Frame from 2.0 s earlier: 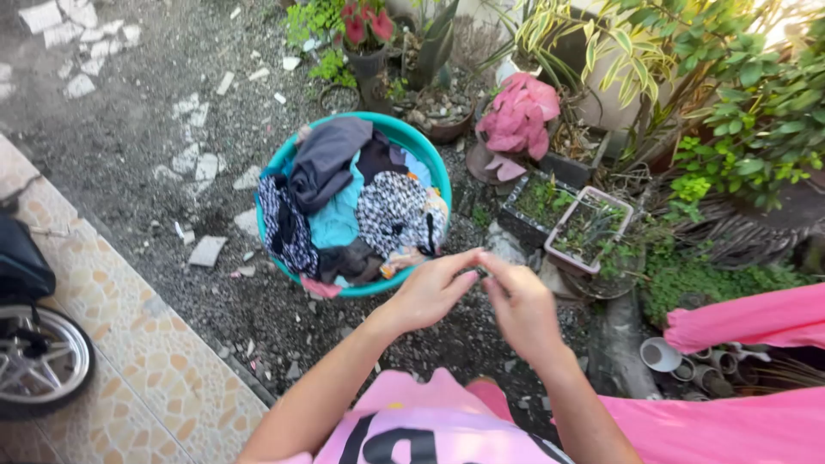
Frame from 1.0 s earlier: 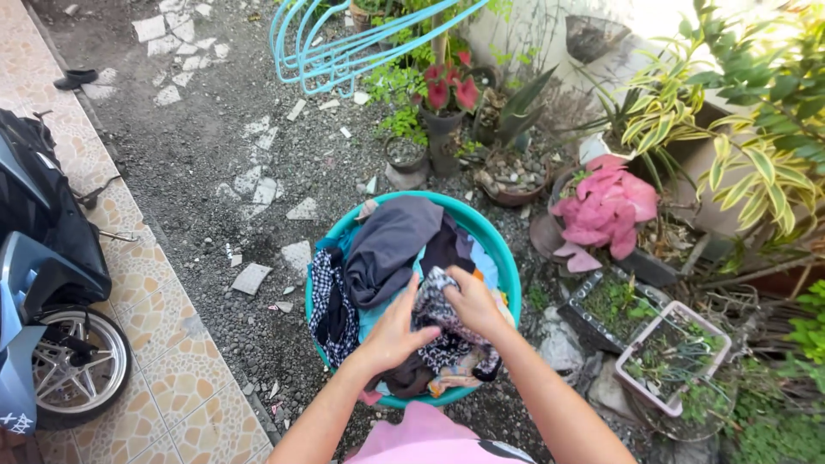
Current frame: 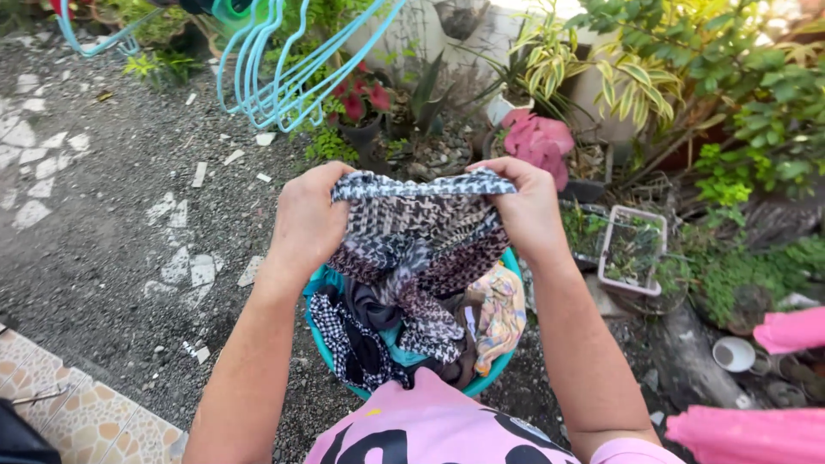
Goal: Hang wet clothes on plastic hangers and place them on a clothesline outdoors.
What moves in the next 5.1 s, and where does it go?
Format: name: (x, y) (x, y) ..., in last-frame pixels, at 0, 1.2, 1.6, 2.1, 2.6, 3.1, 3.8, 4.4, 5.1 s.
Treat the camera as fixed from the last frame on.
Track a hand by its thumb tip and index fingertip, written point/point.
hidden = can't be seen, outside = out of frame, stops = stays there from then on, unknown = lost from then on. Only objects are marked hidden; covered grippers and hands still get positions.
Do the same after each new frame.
black-and-white houndstooth pants: (419, 245) (389, 263) (385, 270) (409, 278) (389, 267) (414, 259) (408, 277) (398, 269) (393, 265)
left hand: (340, 197)/(353, 174) (379, 183)/(400, 201) (377, 203)/(360, 209) (397, 284)/(398, 301) (342, 211)/(354, 206) (371, 239)/(371, 235) (393, 249)/(396, 235) (388, 237)/(398, 231) (387, 237)/(396, 234)
right hand: (486, 180)/(478, 168) (426, 227)/(446, 204) (409, 273)/(423, 269) (404, 219)/(422, 210) (445, 258)/(458, 240) (446, 203)/(442, 205) (425, 249)/(417, 235) (417, 278)/(410, 251) (416, 248)/(406, 231)

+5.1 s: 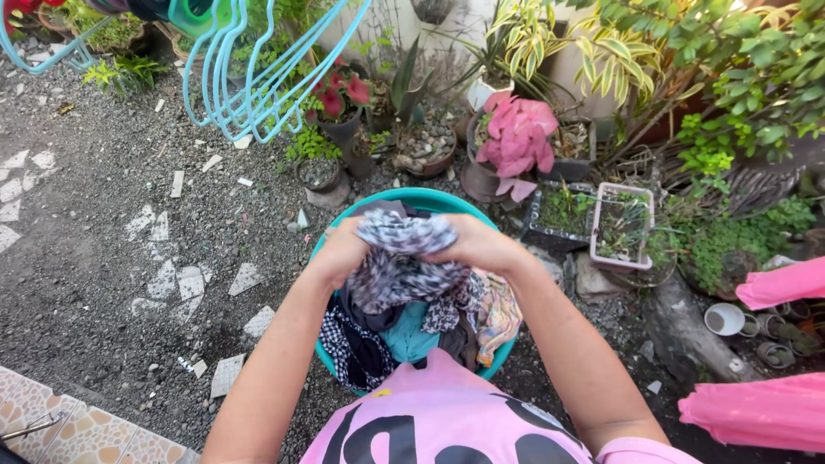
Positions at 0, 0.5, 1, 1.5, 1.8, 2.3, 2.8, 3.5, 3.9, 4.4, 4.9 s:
black-and-white houndstooth pants: (404, 262) (406, 257) (413, 261) (415, 260) (427, 245) (427, 295) (430, 289) (439, 252) (473, 222) (469, 266) (443, 231)
light blue plastic hanger: hidden hidden hidden hidden hidden (344, 61) (352, 36) (511, 10) (518, 138) (513, 174) (590, 137)
left hand: (394, 233)/(402, 229) (388, 226)/(402, 218) (389, 237)/(403, 226) (398, 219)/(399, 211) (320, 221)/(302, 235) (429, 248)/(388, 255) (417, 247)/(393, 249) (435, 184)/(431, 200) (496, 122)/(483, 164) (445, 258)/(445, 265) (320, 190)/(327, 175)
right hand: (427, 243)/(413, 226) (423, 273)/(417, 245) (433, 228)/(419, 217) (441, 218)/(446, 213) (624, 157)/(623, 159) (349, 14)/(342, 1) outside outside (533, 183)/(511, 175) (500, 217)/(498, 207) (610, 219)/(604, 220)

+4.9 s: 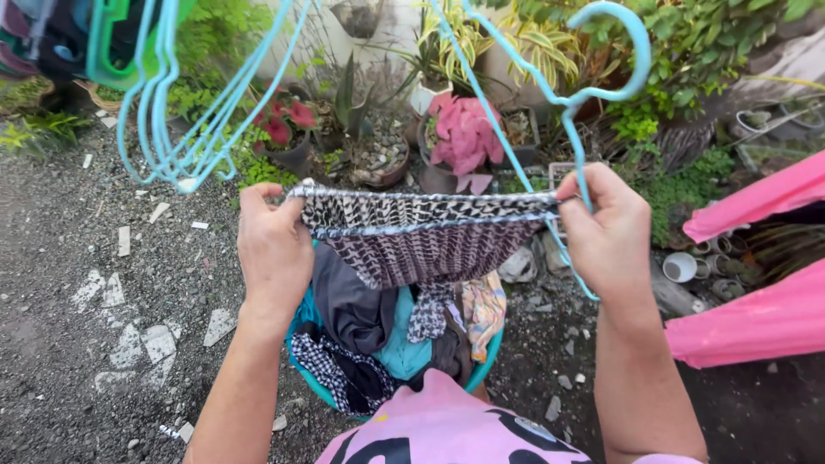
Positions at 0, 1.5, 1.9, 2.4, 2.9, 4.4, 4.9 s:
black-and-white houndstooth pants: (419, 238) (386, 187) (325, 199) (259, 233) (300, 267) (604, 144) (609, 109)
light blue plastic hanger: (535, 129) (446, 133) (454, 174) (396, 225) (370, 238) (704, 20) outside
left hand: (291, 221)/(296, 205) (304, 104)/(322, 45) (248, 141)/(257, 120) (270, 207)/(291, 197) (335, 252)/(339, 245) (440, 226)/(442, 181) (414, 222)/(419, 188)
right hand: (567, 200)/(562, 201) (497, 189)/(489, 191) (568, 194)/(557, 188) (493, 228)/(473, 217) (422, 255)/(416, 235) (769, 240)/(746, 213) (731, 107)/(706, 99)

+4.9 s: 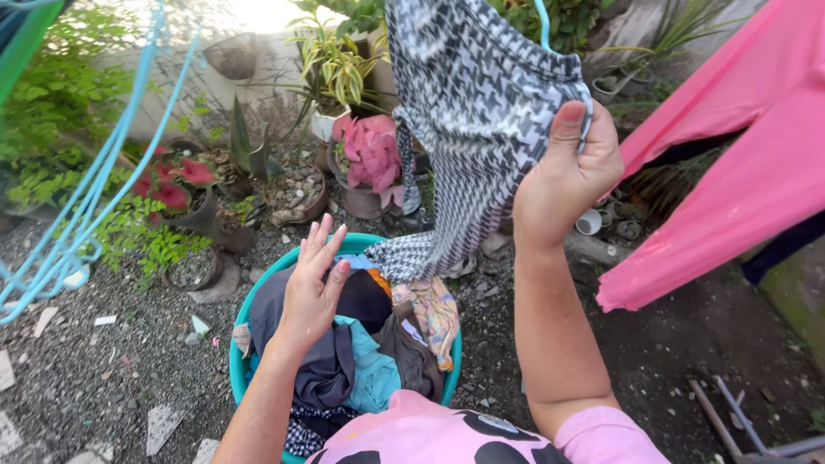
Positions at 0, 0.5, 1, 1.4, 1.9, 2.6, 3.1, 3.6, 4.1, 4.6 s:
black-and-white houndstooth pants: (483, 129) (478, 156) (471, 157) (599, 115) (672, 100) (667, 116) (498, 200) stops
light blue plastic hanger: (541, 23) (527, 53) (527, 53) (527, 53) outside (715, 35) hidden hidden hidden hidden
light blue plastic hanger: hidden hidden hidden hidden hidden hidden hidden hidden (140, 205) (178, 212)
dark gray shorts: (303, 342) (303, 342) (303, 342) (303, 342) (303, 342) (303, 342) (303, 342) (303, 342) (303, 342) (282, 323)
left hand: (347, 262)/(344, 227) (337, 270)/(338, 243) (392, 265)/(382, 225) (497, 52)/(433, 0) (703, 43)/outside (664, 156)/(651, 93) (496, 218)/(498, 148) (105, 259)/(28, 222) (160, 312)/(81, 279) (310, 377)/(293, 335)
right hand: (573, 105)/(555, 100) (484, 218)/(534, 196) (528, 230)/(519, 219) (608, 252)/(602, 245) (622, 267)/(624, 270) (557, 273)/(551, 273) (510, 280)/(514, 278) (159, 215)/(147, 197) (83, 124)/(77, 151) (177, 163)/(176, 156)

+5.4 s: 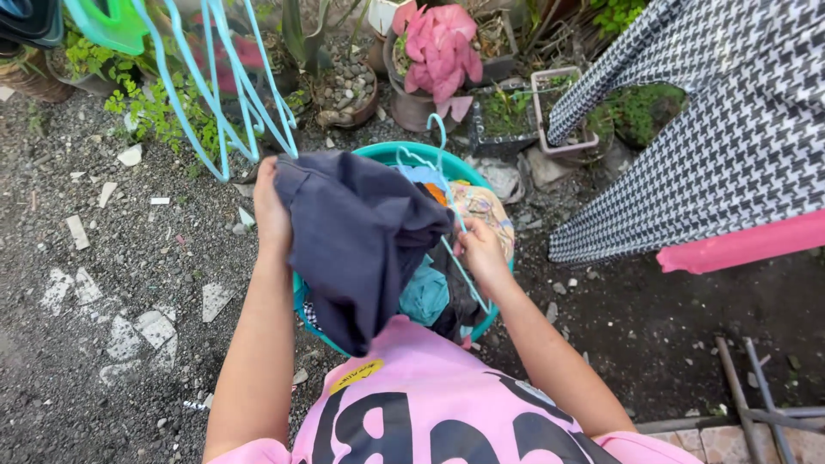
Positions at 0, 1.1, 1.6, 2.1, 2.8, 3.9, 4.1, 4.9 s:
light blue plastic hanger: (445, 219) (434, 172) (421, 210) (455, 214) (450, 199) (428, 227) stops
dark gray shorts: (358, 238) (388, 214) (381, 229) (380, 234) (382, 230) (372, 239) (369, 232) (371, 231)
left hand: (275, 171)/(291, 163) (383, 165)/(383, 141) (335, 206)/(331, 183) (317, 218)/(307, 207) (373, 232)/(368, 191) (351, 253)/(348, 247) (323, 229)/(310, 217) (343, 260)/(332, 231)
right hand: (460, 235)/(450, 228) (428, 229)/(435, 209) (414, 229)/(424, 222) (467, 230)/(463, 230) (493, 221)/(486, 205) (450, 251)/(462, 235) (449, 254)/(468, 233) (393, 276)/(390, 265)

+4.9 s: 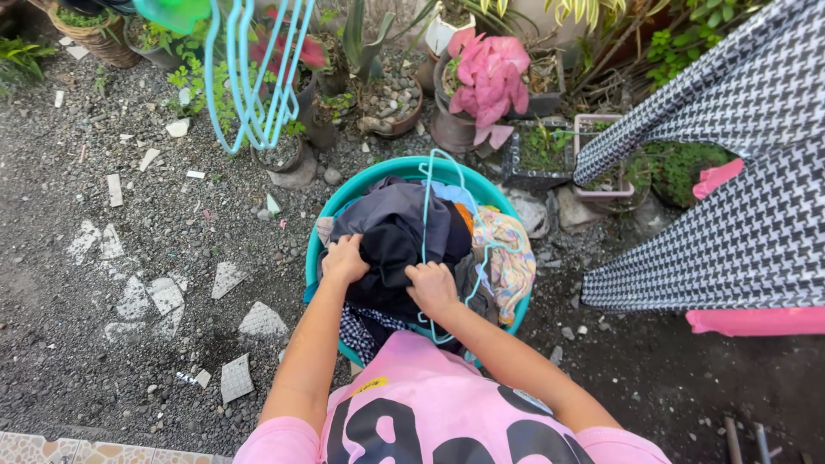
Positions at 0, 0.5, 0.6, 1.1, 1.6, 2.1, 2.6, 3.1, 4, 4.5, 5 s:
dark gray shorts: (397, 242) (397, 242) (396, 241) (394, 239) (400, 229) (396, 224) (406, 219) (446, 248) (446, 231) (471, 229) (457, 224)
left hand: (365, 265)/(360, 235) (371, 238)/(365, 221) (375, 228)/(366, 213) (358, 222)/(372, 203) (367, 214)/(377, 196) (374, 184)/(365, 172) (348, 216)/(345, 189) (368, 209)/(399, 194) (355, 206)/(364, 204) (417, 200)/(421, 181) (351, 192)/(370, 177)
right hand: (410, 292)/(410, 280) (398, 251)/(401, 235) (389, 258)/(390, 236) (417, 260)/(416, 228) (403, 239)/(404, 230) (400, 278)/(413, 274) (467, 272)/(474, 263) (515, 308)/(527, 284) (516, 232)/(564, 172) (541, 184)/(553, 191) (576, 181)/(571, 201)

